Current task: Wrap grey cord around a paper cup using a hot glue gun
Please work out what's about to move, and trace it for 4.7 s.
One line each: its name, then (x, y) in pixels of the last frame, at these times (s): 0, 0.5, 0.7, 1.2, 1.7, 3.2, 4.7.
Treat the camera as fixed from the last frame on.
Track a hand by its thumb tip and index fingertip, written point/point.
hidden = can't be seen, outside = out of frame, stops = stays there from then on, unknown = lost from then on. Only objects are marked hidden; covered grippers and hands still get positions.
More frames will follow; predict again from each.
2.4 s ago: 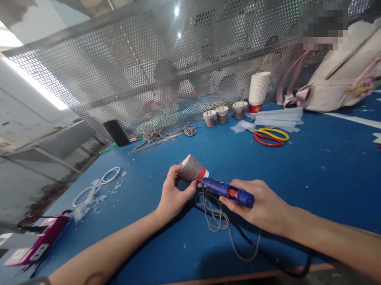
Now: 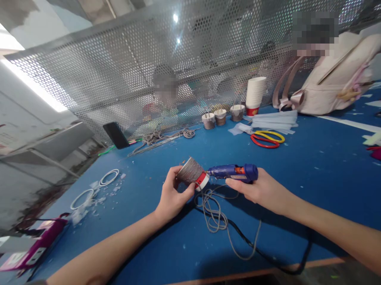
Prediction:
cord-wrapped red and white paper cup: (193, 173) (189, 171) (187, 168) (182, 165) (180, 160) (168, 176) (165, 178)
blue hot glue gun: (235, 173) (240, 161) (237, 156) (231, 161) stops
long grey cord: (216, 214) (216, 214) (216, 214) (216, 214) (209, 205) (214, 220) (213, 218)
left hand: (194, 184)/(187, 172) (190, 179)/(184, 170) (187, 176)/(181, 168) (186, 174)/(180, 163) (185, 168)/(179, 159) (167, 181)/(169, 174) (166, 180)/(165, 176)
right hand: (227, 181)/(242, 193) (232, 166)/(239, 184) (228, 161)/(233, 170) (236, 158)/(242, 157) (187, 156)/(193, 155) (179, 177)/(177, 181) (178, 178)/(177, 182)

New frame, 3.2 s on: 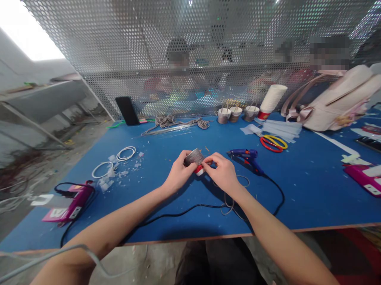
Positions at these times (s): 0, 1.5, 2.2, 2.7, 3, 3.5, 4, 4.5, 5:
left hand: (195, 165)/(196, 159) (196, 164)/(193, 160) (199, 165)/(190, 163) (198, 166)/(190, 163) (195, 164)/(187, 165) (190, 161)/(183, 167) (188, 160)/(193, 158) (193, 167)/(194, 155) (197, 167)/(194, 157)
right hand: (204, 163)/(202, 165) (204, 164)/(203, 167) (204, 164)/(203, 167) (204, 164)/(205, 167) (204, 164)/(206, 167) (204, 162)/(207, 166) (199, 173)/(201, 155) (203, 167)/(204, 156) (204, 166)/(200, 168)

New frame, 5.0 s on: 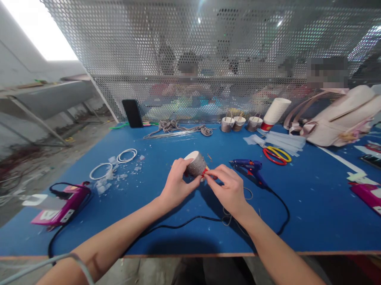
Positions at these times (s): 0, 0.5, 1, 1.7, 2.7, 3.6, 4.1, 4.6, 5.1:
long grey cord: (230, 210) (230, 210) (230, 211) (231, 207) (228, 209) (230, 212) (230, 212) (230, 213) (215, 206)
left hand: (200, 175)/(197, 164) (199, 177)/(197, 169) (200, 176)/(197, 171) (200, 177)/(192, 175) (197, 173)/(196, 164) (204, 179)/(202, 167) (200, 178)/(200, 167) (197, 176)/(197, 167) (192, 171)/(190, 162)
right hand: (207, 174)/(203, 176) (208, 175)/(206, 178) (208, 175)/(207, 179) (205, 174)/(208, 164) (205, 173)/(204, 170) (207, 172)/(204, 175) (207, 171)/(206, 174) (207, 173)/(206, 175) (246, 238)/(233, 228)

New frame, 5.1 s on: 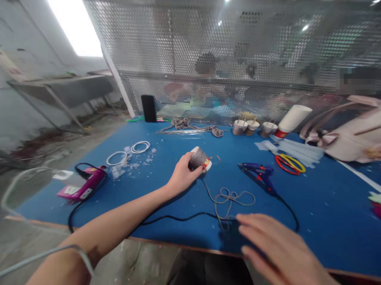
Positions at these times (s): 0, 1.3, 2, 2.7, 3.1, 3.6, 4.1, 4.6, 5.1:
cord-wrapped red and white paper cup: (199, 160) (206, 170) (207, 171) stops
blue hot glue gun: (260, 173) (244, 186) (238, 195) (240, 193) (242, 191) (243, 191) (247, 188) (245, 190) (241, 192)
left hand: (201, 167)/(199, 159) (209, 178)/(209, 170) (209, 180)/(210, 172) stops
right hand: (252, 237)/(240, 226) (236, 192)/(245, 198) (233, 199)/(238, 203) (235, 198)/(240, 202) (235, 197)/(244, 204) (236, 197)/(247, 205) (237, 192)/(247, 200) (235, 196)/(246, 203) (234, 198)/(245, 205)

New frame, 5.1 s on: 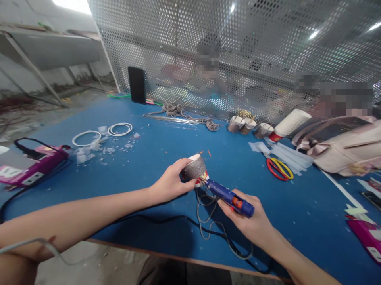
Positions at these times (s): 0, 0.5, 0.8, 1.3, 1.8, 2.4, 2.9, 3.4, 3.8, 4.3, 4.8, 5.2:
cord-wrapped red and white paper cup: (196, 169) (196, 169) (196, 171) (195, 168) (195, 167) (201, 169) (205, 171) (202, 182) (203, 187) stops
blue hot glue gun: (229, 197) (233, 195) (237, 187) (249, 166) (244, 171) stops
long grey cord: (208, 210) (208, 210) (208, 210) (208, 210) (208, 210) (210, 215) (208, 214) (210, 218) stops
left hand: (197, 180)/(198, 169) (196, 179)/(198, 169) (196, 180)/(198, 169) (193, 177)/(195, 166) (194, 176)/(195, 166) (199, 181)/(200, 174) (201, 184)/(206, 179) (205, 193)/(205, 183) (205, 193)/(206, 186) (206, 195)/(203, 188) (205, 195)/(200, 189) (205, 196)/(200, 190)
right hand: (220, 202)/(230, 212) (222, 201)/(232, 210) (227, 191)/(235, 203) (241, 167)/(241, 175) (264, 161)/(262, 157) (212, 194)/(210, 181) (209, 195)/(209, 194) (215, 194)/(211, 195) (216, 193)/(213, 198) (217, 195)/(214, 200) stops

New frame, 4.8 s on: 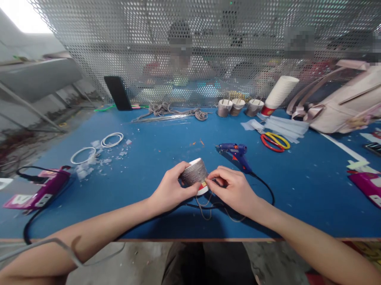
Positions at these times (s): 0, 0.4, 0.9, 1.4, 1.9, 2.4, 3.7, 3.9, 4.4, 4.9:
cord-wrapped red and white paper cup: (195, 175) (196, 176) (195, 176) (197, 177) (197, 178) (200, 171) (197, 168) (197, 169) (197, 170) (194, 166)
left hand: (198, 183)/(193, 178) (198, 183)/(193, 179) (199, 184)/(193, 180) (194, 178)/(190, 180) (186, 166)/(189, 178) (191, 173)/(200, 166) (195, 180)/(197, 166) (196, 180)/(197, 168) (195, 179)/(195, 169) (192, 176)/(191, 165)
right hand: (208, 180)/(208, 185) (208, 180)/(209, 185) (208, 180)/(210, 185) (207, 181)/(211, 182) (204, 182)/(204, 172) (204, 177)/(205, 168) (208, 182)/(203, 185) (208, 182)/(203, 186) (209, 177)/(207, 181) (212, 190)/(204, 189)

